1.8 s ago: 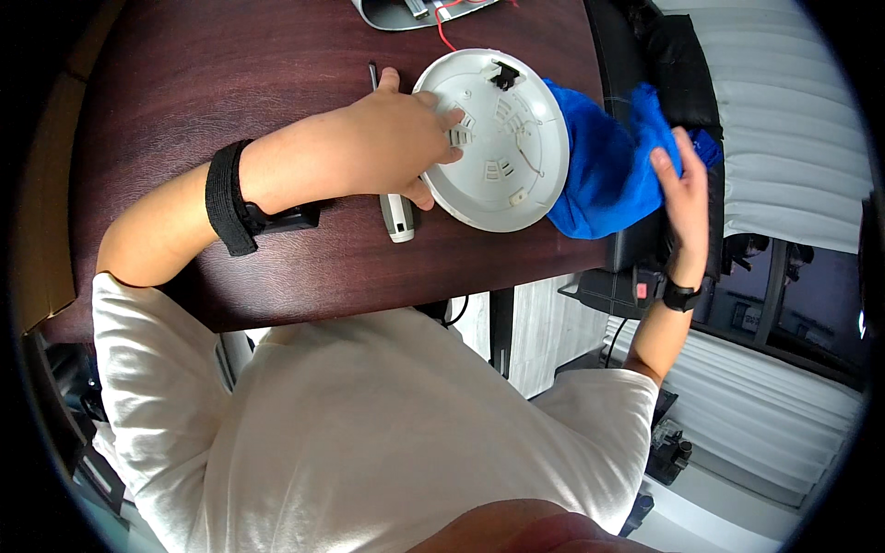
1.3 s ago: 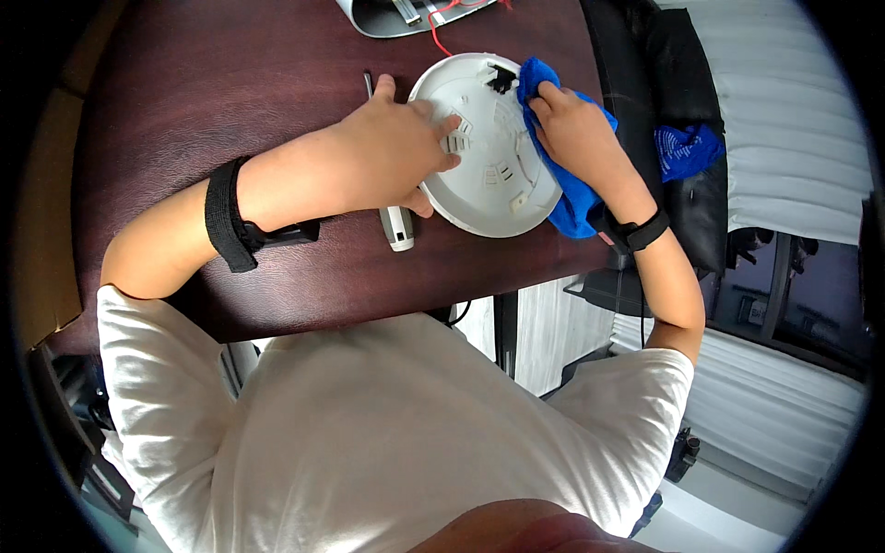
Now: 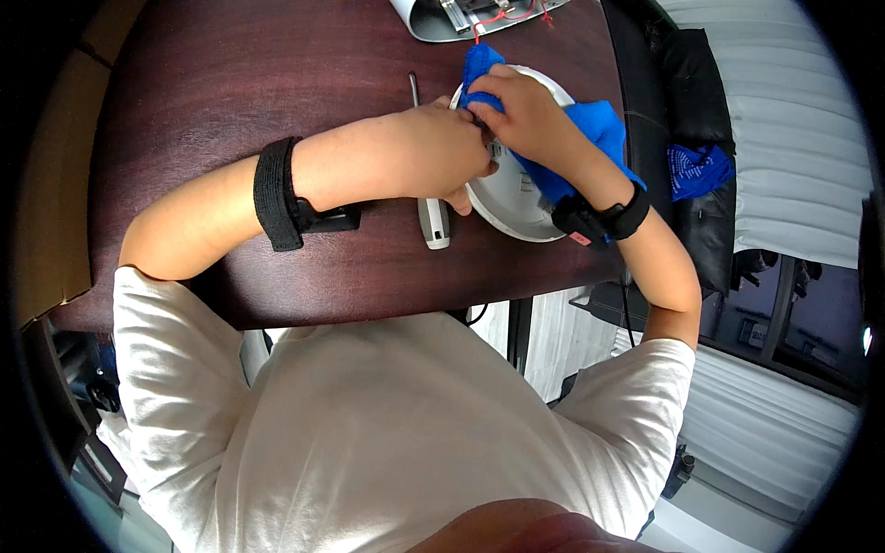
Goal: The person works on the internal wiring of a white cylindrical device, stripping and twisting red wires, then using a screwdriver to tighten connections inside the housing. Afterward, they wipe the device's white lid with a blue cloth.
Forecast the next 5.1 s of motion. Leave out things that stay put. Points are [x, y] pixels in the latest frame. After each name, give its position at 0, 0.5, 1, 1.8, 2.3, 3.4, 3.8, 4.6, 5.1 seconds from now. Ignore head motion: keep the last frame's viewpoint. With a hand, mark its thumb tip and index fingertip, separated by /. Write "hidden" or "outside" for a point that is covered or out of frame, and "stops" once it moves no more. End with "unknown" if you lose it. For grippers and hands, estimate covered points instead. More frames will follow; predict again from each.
round white plastic lid: [519, 153] [514, 154] [514, 157] [515, 168] [512, 161] [515, 138] [505, 136] [548, 138] [538, 136]
blue microfiber cloth: [564, 138] [557, 145] [554, 149] [561, 155] [583, 177] [589, 220] [594, 238] [561, 235] [566, 258]
left hand: [452, 208]/[480, 173] [451, 210]/[483, 170] [457, 87]/[441, 75] [473, 115]/[476, 108] [469, 108]/[476, 98] [460, 220]/[524, 176] [454, 219]/[507, 180] [509, 214]/[550, 181] [499, 206]/[536, 189]
right hand: [479, 101]/[476, 89] [481, 120]/[476, 102] [508, 121]/[503, 85] [500, 190]/[480, 179] [587, 226]/[567, 206] [580, 166]/[586, 167] [558, 221]/[565, 226] [588, 189]/[590, 192] [535, 239]/[545, 230]

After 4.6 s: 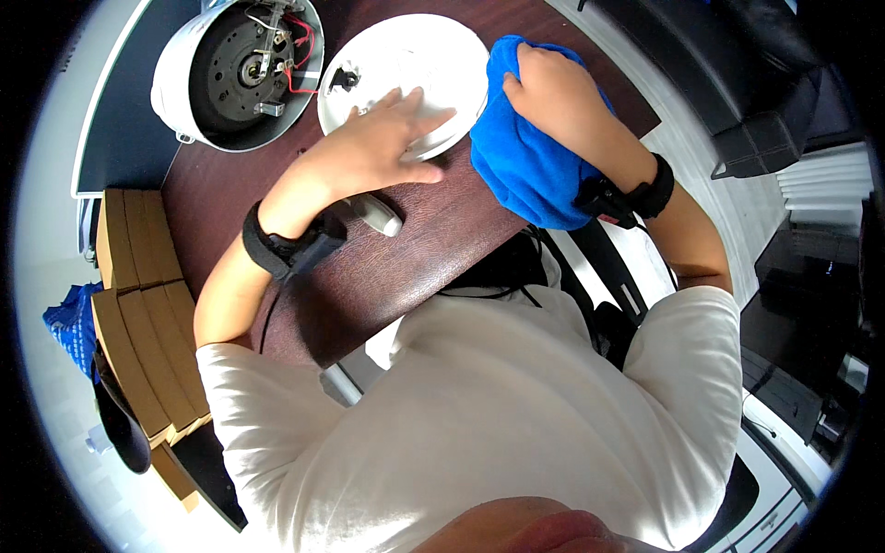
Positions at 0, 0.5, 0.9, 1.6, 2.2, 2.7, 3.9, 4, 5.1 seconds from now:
round white plastic lid: [404, 87] [406, 90] [406, 89] [419, 73] [420, 73] [418, 75] [419, 68] [417, 68] [411, 53]
blue microfiber cloth: [536, 135] [535, 159] [595, 134] [596, 98] [583, 116] [582, 128] [558, 127] [566, 123] [549, 126]
left hand: [439, 170]/[459, 107] [436, 168]/[460, 123] [408, 170]/[443, 122] [463, 133]/[471, 108] [447, 140]/[466, 109] [413, 144]/[421, 120] [445, 136]/[455, 113] [427, 130]/[438, 103] [450, 117]/[449, 98]
right hand: [510, 73]/[525, 71] [483, 170]/[483, 154] [642, 29]/[658, 33] [505, 101]/[522, 90] [500, 90]/[520, 84] [544, 85]/[569, 84] [502, 95]/[525, 87] [516, 83]/[539, 77] [480, 100]/[500, 90]

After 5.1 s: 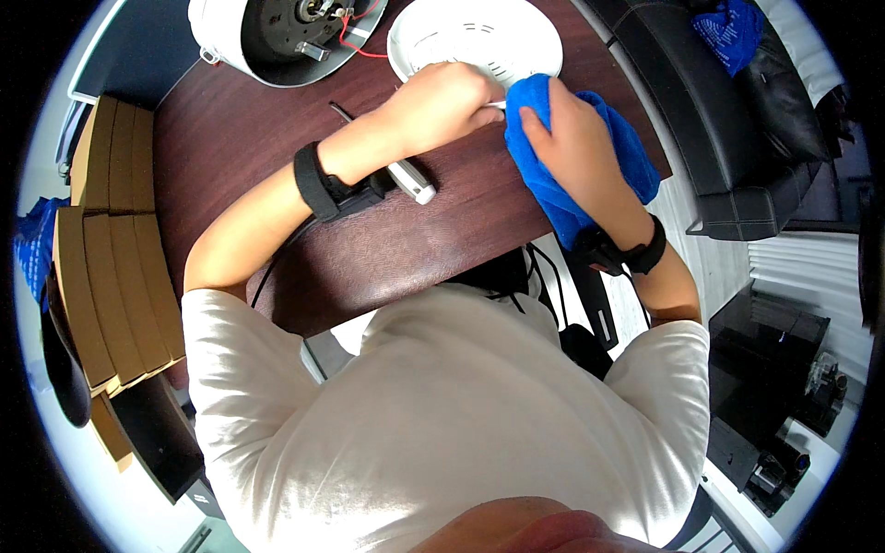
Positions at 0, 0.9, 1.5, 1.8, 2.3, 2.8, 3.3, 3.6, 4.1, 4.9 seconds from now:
round white plastic lid: [474, 46] [468, 37] [476, 36] [473, 37] [463, 33] [453, 37] [455, 33] [457, 31] [459, 28] [475, 44]
blue microfiber cloth: [581, 152] [567, 141] [587, 141] [587, 141] [566, 141] [580, 140] [589, 126] [597, 124] [597, 122] [613, 72]
left hand: [491, 117]/[494, 99] [455, 102]/[460, 80] [440, 92]/[444, 76] [446, 92]/[445, 79] [467, 100]/[474, 79] [468, 100]/[458, 89] [483, 96]/[475, 83] [490, 97]/[480, 85] [458, 89]/[458, 73] [509, 110]/[506, 96]
right hand: [525, 110]/[545, 106] [489, 98]/[506, 90] [550, 76]/[569, 67] [540, 78]/[558, 72] [527, 81]/[546, 74] [522, 74]/[541, 68] [504, 91]/[534, 63] [501, 104]/[516, 83] [628, 55]/[643, 63] [586, 66]/[601, 47]

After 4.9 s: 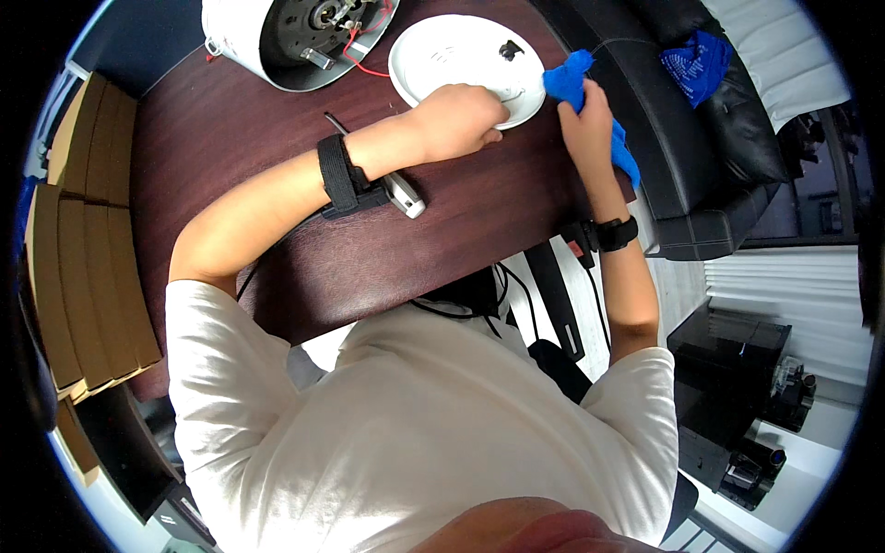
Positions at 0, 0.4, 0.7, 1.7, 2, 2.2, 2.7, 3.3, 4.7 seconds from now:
round white plastic lid: [467, 72] [472, 75] [469, 77] [468, 69] [457, 67] [457, 69] [452, 72] [456, 85] [443, 90]
blue microfiber cloth: [588, 105] [590, 122] [588, 121] [569, 149] [579, 149] [572, 147] [584, 141] [589, 146] [574, 141]
left hand: [492, 135]/[490, 122] [497, 146]/[506, 126] [421, 123]/[436, 108] [435, 123]/[432, 117] [453, 131]/[444, 117] [454, 130]/[450, 118] [444, 133]/[446, 122] [442, 152]/[449, 137] [348, 105]/[346, 94]
right hand: [564, 99]/[579, 82] [548, 105]/[567, 100] [545, 101]/[564, 97] [463, 155]/[475, 141] [500, 138]/[515, 126] [479, 145]/[493, 132] [548, 99]/[567, 113] [561, 103]/[579, 128] [570, 123]/[585, 116]

